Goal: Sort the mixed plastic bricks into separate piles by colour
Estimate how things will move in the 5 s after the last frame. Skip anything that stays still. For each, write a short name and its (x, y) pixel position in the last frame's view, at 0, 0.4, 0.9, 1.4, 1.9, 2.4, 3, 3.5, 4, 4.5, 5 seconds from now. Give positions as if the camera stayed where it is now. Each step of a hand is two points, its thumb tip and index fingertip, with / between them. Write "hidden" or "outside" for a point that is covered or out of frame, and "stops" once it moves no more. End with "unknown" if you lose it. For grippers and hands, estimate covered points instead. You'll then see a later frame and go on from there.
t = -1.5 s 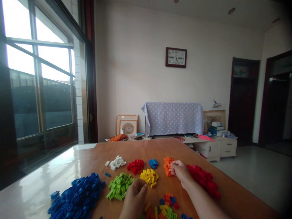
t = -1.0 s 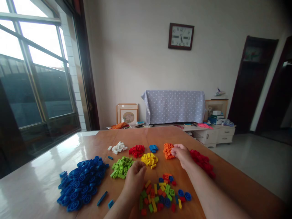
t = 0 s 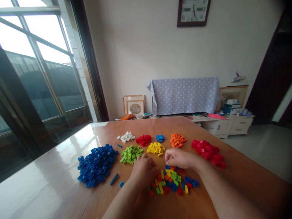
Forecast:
small orange brick: hidden hidden hidden hidden hidden hidden hidden hidden hidden (156, 171) (159, 157)
small yellow brick: (154, 164) (155, 160) (155, 155) (159, 149) hidden hidden hidden hidden hidden hidden hidden
small yellow brick: hidden hidden hidden hidden hidden (162, 172) (164, 151) (162, 150) hidden hidden hidden
left hand: (153, 169)/(155, 170) (153, 168)/(157, 168) (151, 158)/(152, 156) (150, 157)/(151, 156) (148, 160)/(151, 156) (149, 160)/(152, 157) (150, 160)/(152, 157) (145, 159)/(149, 155) (147, 167)/(150, 165) (151, 172)/(151, 171) (149, 166)/(151, 163)
right hand: (169, 165)/(167, 163) (163, 163)/(161, 163) (160, 156)/(160, 156) (160, 148)/(161, 148) (163, 165)/(164, 163) (166, 176)/(164, 172) (164, 149)/(166, 147) (165, 148)/(166, 146) (166, 164)/(166, 162) (160, 173)/(157, 173) (162, 164)/(162, 165)

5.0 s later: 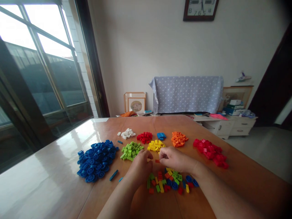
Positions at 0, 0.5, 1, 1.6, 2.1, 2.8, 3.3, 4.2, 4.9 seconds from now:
small orange brick: (157, 161) (157, 160) (156, 159) (156, 154) (179, 138) (180, 141) hidden hidden hidden
small orange brick: (160, 155) (182, 137) (181, 137) hidden hidden hidden hidden hidden hidden
small orange brick: hidden (174, 163) (174, 163) (174, 163) (174, 163) (174, 163) (174, 163) (174, 163) (180, 143)
left hand: (149, 163)/(152, 161) (154, 156)/(154, 155) (154, 158)/(154, 155) (158, 156)/(155, 153) (154, 152)/(153, 151) (155, 151)/(153, 152) (155, 151)/(153, 152) (155, 155)/(155, 154) (155, 153)/(155, 154)
right hand: (162, 162)/(162, 162) (183, 137)/(184, 138) (183, 135)/(185, 134) (160, 157)/(161, 155) (178, 138)/(179, 139) (180, 142)/(182, 142) (182, 139)/(182, 138) (178, 163)/(178, 161) (181, 144)/(181, 143)

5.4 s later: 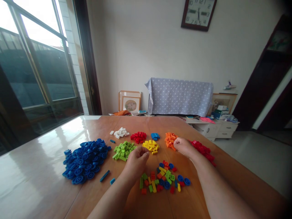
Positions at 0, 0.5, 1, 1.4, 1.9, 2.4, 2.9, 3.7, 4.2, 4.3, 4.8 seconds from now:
small orange brick: (166, 164) (166, 164) (166, 164) (166, 164) (165, 157) (175, 140) (171, 144) (174, 147) hidden hidden hidden
left hand: (149, 153)/(149, 155) (150, 154)/(149, 156) (150, 153)/(149, 155) (150, 153)/(149, 155) (150, 154)/(149, 155) (150, 154)/(149, 155) (150, 154)/(149, 155) (150, 153)/(149, 155) (149, 156)/(148, 156) (148, 158)/(148, 156) (147, 160)/(148, 158)
right hand: (175, 146)/(175, 147) (175, 149)/(175, 148) (175, 147)/(174, 147) (169, 163)/(170, 161) (167, 160)/(167, 156) (177, 136)/(178, 136) (171, 143)/(174, 144) (174, 144)/(175, 144) (171, 159)/(170, 158) (171, 166)/(169, 163) (170, 167)/(167, 166)

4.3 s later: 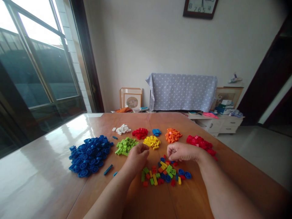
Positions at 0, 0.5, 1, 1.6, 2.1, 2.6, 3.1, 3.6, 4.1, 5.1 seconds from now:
small red brick: (165, 156) (165, 156) (165, 156) (165, 156) (165, 156) (165, 156) (165, 156) (165, 156) (165, 155) (142, 130)
small red brick: hidden (167, 160) (165, 145) (154, 151) (145, 145) hidden hidden hidden hidden hidden
left hand: (149, 152)/(149, 151) (148, 155)/(149, 153) (150, 154)/(150, 152) (155, 154)/(154, 153) (146, 148)/(145, 147) unknown
right hand: (171, 160)/(170, 158) (171, 161)/(168, 161) (167, 147)/(167, 146) (157, 154)/(156, 154) (161, 145)/(161, 145) (163, 141)/(164, 143) (166, 139)/(165, 141) (169, 137)/(169, 140) stops

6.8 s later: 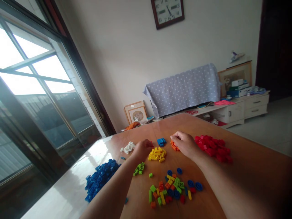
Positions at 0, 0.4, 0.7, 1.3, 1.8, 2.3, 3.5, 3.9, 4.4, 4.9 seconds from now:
small red brick: (182, 198) (182, 198) (182, 198) (182, 198) (182, 198) (182, 198) (183, 198) (156, 165) (141, 147) hidden
small red brick: (193, 190) (193, 190) (193, 190) (193, 190) (162, 159) (145, 143) hidden hidden hidden hidden
small red brick: (152, 147) (144, 145) hidden hidden hidden hidden hidden hidden hidden hidden
left hand: (150, 150)/(152, 148) (142, 146)/(143, 147) (141, 146)/(143, 146) (191, 181)/(191, 182) (196, 191)/(192, 188) (144, 144)/(146, 145) (184, 207)/(186, 201) (171, 186)/(173, 183) (140, 148)/(140, 147) unknown

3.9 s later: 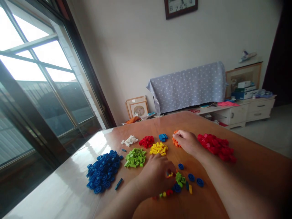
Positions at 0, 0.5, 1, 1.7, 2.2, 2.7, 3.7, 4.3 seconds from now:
small red brick: (158, 159) (142, 140) hidden hidden hidden hidden hidden hidden
small red brick: (170, 192) (170, 192) (170, 192) (170, 192) (170, 192) (170, 189) hidden (141, 141)
left hand: (173, 179)/(175, 176) (141, 141)/(142, 140) unknown
right hand: (174, 135)/(177, 140) (173, 136)/(177, 141) (173, 136)/(177, 141) (171, 140)/(176, 144) stops

